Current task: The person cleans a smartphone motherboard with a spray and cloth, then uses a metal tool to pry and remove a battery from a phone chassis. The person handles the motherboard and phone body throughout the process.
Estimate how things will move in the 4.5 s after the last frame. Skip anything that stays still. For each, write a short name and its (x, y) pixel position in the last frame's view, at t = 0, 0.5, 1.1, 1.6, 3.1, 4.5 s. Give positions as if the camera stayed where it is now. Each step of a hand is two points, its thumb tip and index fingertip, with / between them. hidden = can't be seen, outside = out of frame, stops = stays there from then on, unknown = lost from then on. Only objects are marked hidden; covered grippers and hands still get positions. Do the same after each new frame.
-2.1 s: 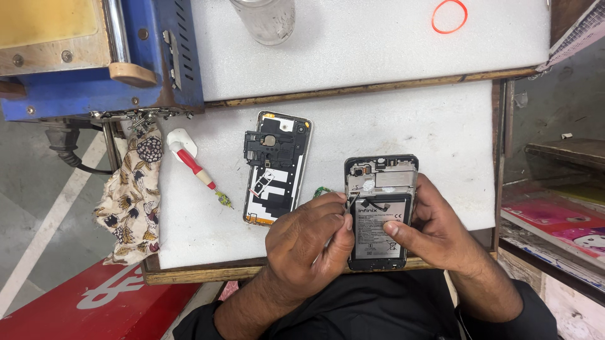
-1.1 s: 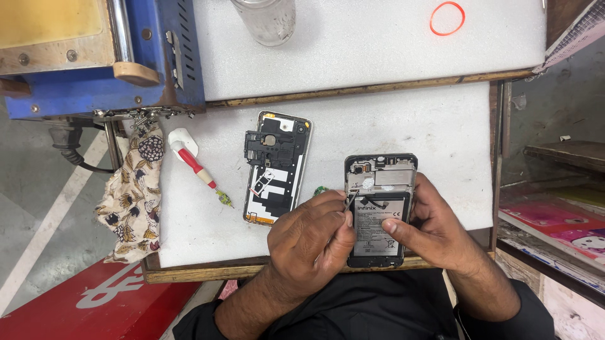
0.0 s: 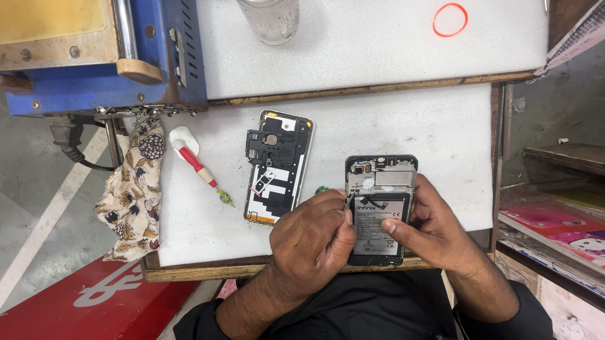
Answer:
long pointed metal tweezers: (348, 204) (346, 201) (346, 201) (346, 202) (339, 218) (337, 218)

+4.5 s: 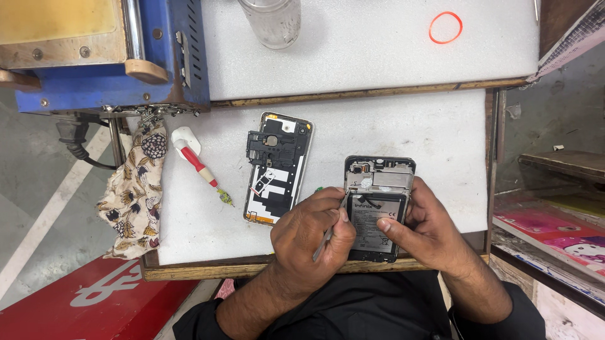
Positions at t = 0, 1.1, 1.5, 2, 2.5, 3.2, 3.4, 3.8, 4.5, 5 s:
phone chassis with battery: (376, 210) (378, 208) (380, 208) (379, 209) (382, 208) (384, 207) (384, 205) (373, 207) (364, 208) (366, 206)
floral patterned cloth: (135, 190) (135, 190) (135, 190) (135, 190) (135, 190) (135, 190) (135, 190) (153, 157) (333, 206) (348, 182)
long pointed metal tweezers: (336, 219) (337, 219) (341, 223) (331, 229) (336, 228) (337, 227) (263, 207) (217, 165) stops
left hand: (345, 211)/(335, 215) (348, 208)/(336, 213) (353, 213)/(342, 219) (345, 210)/(335, 215) (352, 211)/(342, 216) (350, 211)/(339, 214) (276, 177)/(272, 171) (166, 173)/(140, 146) (340, 214)/(329, 203) (347, 212)/(353, 189)
right hand: (385, 219)/(383, 182) (386, 218)/(385, 180) (386, 220)/(386, 181) (387, 219)/(385, 181) (388, 219)/(387, 179) (390, 217)/(388, 179) (390, 215)/(387, 175) (381, 216)/(376, 176) (373, 216)/(366, 182) (375, 215)/(369, 182)

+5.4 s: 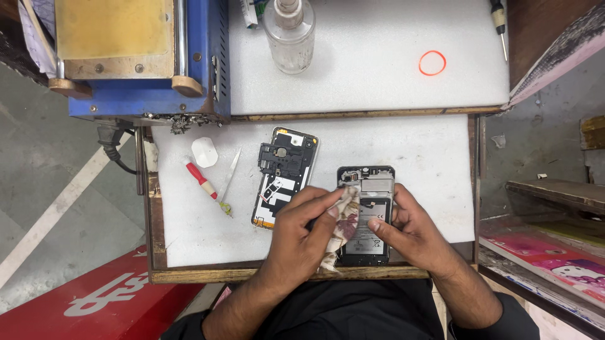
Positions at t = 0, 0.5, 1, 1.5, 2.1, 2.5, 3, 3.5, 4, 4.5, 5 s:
phone chassis with battery: (365, 216) (364, 216) (368, 217) (369, 215) (368, 213) (364, 214) (373, 225) (376, 228) (372, 223) (370, 219) (366, 221)
floral patterned cloth: (341, 225) (349, 192) (350, 194) (347, 211) (364, 211) (352, 206) (346, 194) (341, 195) (338, 213) (284, 233) hidden
left hand: (332, 210)/(344, 188) (349, 217)/(356, 192) (344, 217)/(355, 196) (334, 209)/(346, 197) (357, 206)/(360, 187) (341, 206)/(355, 188) (339, 215)/(353, 196) (333, 217)/(352, 202) (329, 216)/(351, 198) (293, 240)/(272, 249) (336, 225)/(346, 202)

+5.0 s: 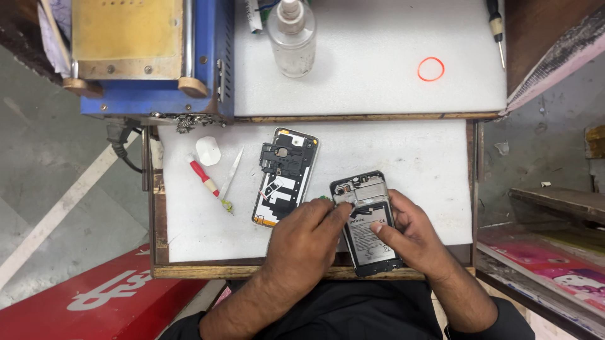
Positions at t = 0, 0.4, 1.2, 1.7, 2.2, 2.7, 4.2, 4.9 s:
phone chassis with battery: (367, 224) (364, 226) (362, 228) (362, 226) (363, 226) (361, 227) (367, 220) (376, 208)
floral patterned cloth: hidden hidden (355, 212) (352, 222) (348, 232) (345, 237) (225, 218) (166, 195)
left hand: (337, 227)/(347, 205) (339, 217)/(346, 200) (338, 227)/(356, 212) (345, 234)/(362, 208) (338, 233)/(353, 207) (334, 229)/(351, 207) (218, 206)/(221, 186) (227, 213)/(213, 191)
right hand: (374, 226)/(365, 198) (369, 228)/(360, 198) (367, 231)/(356, 202) (367, 231)/(357, 205) (368, 229)/(358, 204) (368, 230)/(359, 204) (377, 223)/(370, 194) (397, 210)/(385, 184)

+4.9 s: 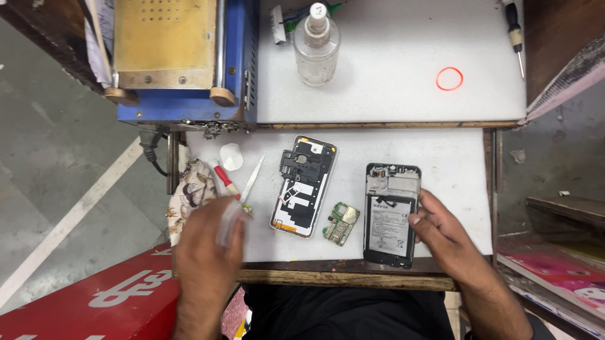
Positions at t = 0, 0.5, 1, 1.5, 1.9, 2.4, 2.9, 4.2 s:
phone chassis with battery: (391, 215) (395, 208) (395, 208) (395, 208) (394, 207) (404, 206) (378, 195) (377, 207)
green phone motherboard: (341, 224) (348, 218) (363, 224) (347, 208) (309, 193) (303, 195) stops
left hand: (246, 217)/(233, 196) (352, 245)/(341, 208) (354, 235)/(359, 195) (328, 231)/(323, 210) (310, 220)/(295, 201) (386, 261)/(377, 238) (209, 168)/(200, 157) (353, 195)/(353, 178)
right hand: (412, 218)/(400, 191) (429, 220)/(431, 198) outside (345, 327)/(327, 307) (395, 219)/(404, 165) (419, 173)/(423, 155) (418, 168)/(404, 155) (409, 194)/(396, 170)

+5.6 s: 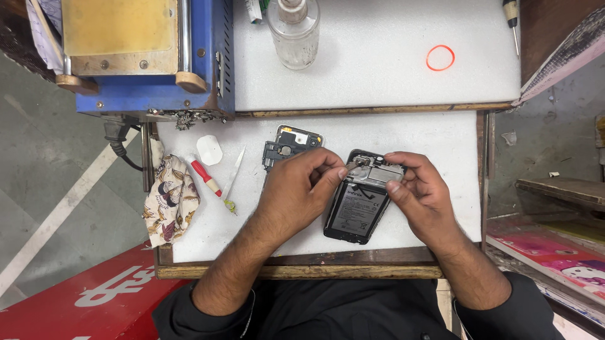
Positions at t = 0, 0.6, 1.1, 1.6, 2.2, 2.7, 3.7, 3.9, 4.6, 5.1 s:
phone chassis with battery: (365, 196) (375, 206) (368, 204) (361, 199) (357, 200) (374, 187) (376, 201) (377, 202) (361, 191) (365, 193)
short flat metal blade: (351, 171) (375, 182) (221, 170) stops
left hand: (344, 170)/(340, 171) (369, 177)/(361, 177) (218, 176)/(211, 172) (352, 177)/(350, 153) (347, 174)/(349, 162) (313, 208)/(311, 197) (209, 193)/(201, 193) (160, 196)/(143, 181) (328, 239)/(312, 206) (351, 236)/(359, 200)
right hand: (392, 185)/(389, 160) (384, 182)/(387, 171) (384, 179)/(380, 155) (391, 173)/(387, 136) (385, 175)/(386, 136) (403, 161)/(410, 129) (402, 170)/(396, 144) (404, 169)/(397, 146) (402, 169)/(397, 147) (426, 152)/(418, 146)

